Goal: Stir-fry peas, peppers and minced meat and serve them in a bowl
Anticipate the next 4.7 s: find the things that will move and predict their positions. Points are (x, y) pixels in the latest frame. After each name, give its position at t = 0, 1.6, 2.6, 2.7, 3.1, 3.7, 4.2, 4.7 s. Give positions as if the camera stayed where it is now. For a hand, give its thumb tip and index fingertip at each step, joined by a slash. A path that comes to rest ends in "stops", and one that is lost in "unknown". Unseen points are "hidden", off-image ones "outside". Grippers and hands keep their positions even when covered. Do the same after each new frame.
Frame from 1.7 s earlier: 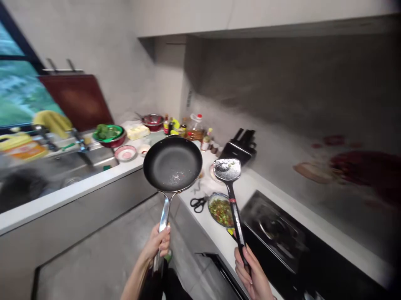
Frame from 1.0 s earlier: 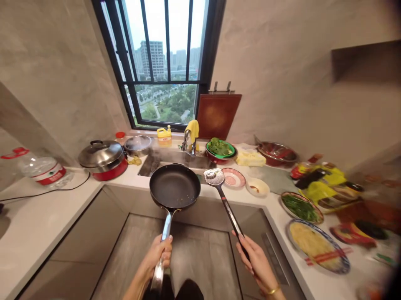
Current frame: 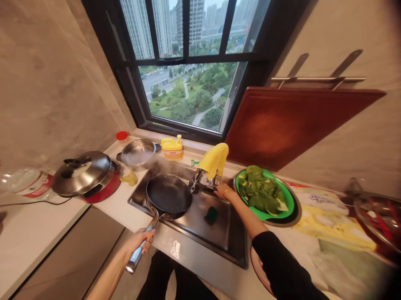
black frying pan with steel handle: (169, 195) (183, 196) (185, 196) (186, 195) (184, 195) (186, 199) stops
metal spatula with black handle: (206, 187) (192, 220) (179, 207) (178, 205) (186, 214) (199, 208) (200, 208) (189, 213)
left hand: (157, 229)/(150, 235) (166, 211)/(158, 209) (154, 200)/(155, 197) (154, 199)/(155, 197) (151, 203)/(155, 199) (158, 231)/(159, 226) (160, 238)/(161, 233) (156, 231)/(157, 228)
right hand: (213, 193)/(215, 191) (194, 233)/(191, 234) (179, 213)/(178, 214) (177, 210)/(178, 210) (188, 219)/(188, 219) (197, 216)/(200, 215) (198, 216)/(201, 214) (196, 216)/(194, 219)

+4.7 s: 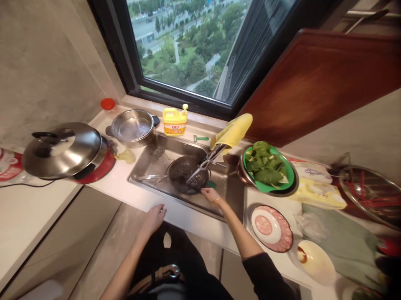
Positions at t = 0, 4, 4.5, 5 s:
metal spatula with black handle: (195, 188) hidden hidden (146, 189)
left hand: (165, 209)/(165, 205) outside outside outside

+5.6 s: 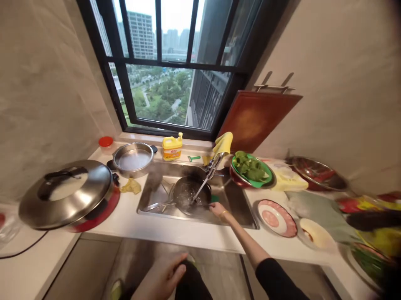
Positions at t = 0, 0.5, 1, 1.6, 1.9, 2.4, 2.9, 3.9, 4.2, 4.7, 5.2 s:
metal spatula with black handle: (204, 204) (213, 206) (211, 196) (212, 192) (209, 205) (215, 199) (209, 195) (201, 204) (207, 199) (208, 203) (200, 206)
domed steel pot lid with black handle: (66, 192) (66, 192) (66, 192) (66, 192) (66, 192) (66, 192) (66, 192) (66, 192) (66, 192) (75, 189) (75, 189)
left hand: (184, 268)/(190, 253) (212, 238)/(209, 230) (199, 225)/(198, 222) (209, 218)/(208, 216) (214, 218)/(212, 215) (214, 215)/(212, 213) (211, 221)/(208, 219) (217, 214)/(216, 211) (213, 214)/(214, 213) (71, 167)/(60, 169) (64, 169)/(58, 173)
right hand: (208, 207)/(205, 206) (218, 208)/(217, 212) (214, 201)/(214, 205) (214, 196)/(214, 199) (214, 208)/(214, 211) (218, 203)/(219, 207) (212, 198)/(213, 201) (208, 205)/(208, 208) (211, 202)/(213, 206) (213, 204)/(214, 209) (204, 206)/(206, 210)

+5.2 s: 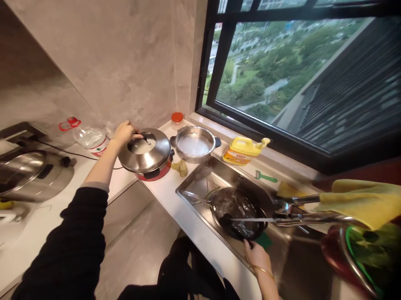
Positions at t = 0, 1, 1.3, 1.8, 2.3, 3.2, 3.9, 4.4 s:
metal spatula with black handle: (241, 234) (224, 217) (230, 215) (248, 244) (259, 236) (267, 252) (265, 245) (244, 223)
left hand: (143, 133)/(140, 134) (146, 133)/(143, 132) (204, 192)/(207, 182) (212, 244)/(215, 241) (228, 250)/(228, 246) (232, 255)/(231, 250) (227, 257)/(225, 253) (231, 257)/(229, 255)
right hand: (245, 239)/(245, 244) (228, 225)/(230, 227) (234, 230)/(233, 222) (260, 265)/(248, 250) (262, 253)/(255, 241) (279, 276)/(268, 261) (274, 264)/(266, 254) (245, 230)/(242, 222)

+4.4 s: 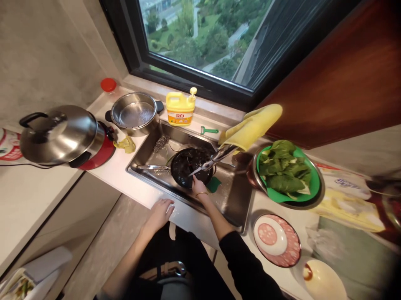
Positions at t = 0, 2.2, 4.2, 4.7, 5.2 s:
metal spatula with black handle: (193, 175) (193, 178) (209, 201) (208, 197) (208, 187)
left hand: (173, 206)/(175, 205) (163, 164)/(161, 162) (158, 172)/(150, 166) (160, 174)/(156, 171) (160, 168)/(160, 165)
right hand: (193, 181)/(192, 175) (191, 181)/(192, 177) (207, 219)/(208, 207) (206, 206)/(207, 199) (210, 195)/(208, 197)

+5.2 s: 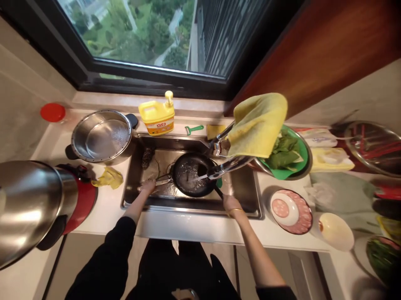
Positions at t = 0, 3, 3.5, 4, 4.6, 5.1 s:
black frying pan with steel handle: (194, 174) (195, 173) (192, 173) (176, 175) (161, 177) (184, 209)
metal spatula with black handle: (216, 188) (215, 196) (218, 173) (225, 154) (221, 182) (227, 202)
left hand: (158, 188)/(156, 184) (165, 196)/(163, 202) (165, 201)/(157, 198) (127, 218)/(131, 216) (79, 255)/(88, 266) outside
right hand: (221, 196)/(219, 199) (227, 204)/(223, 198) (229, 182)/(230, 179) (230, 159)/(233, 159) (233, 201)/(232, 201) (230, 226)/(224, 232)

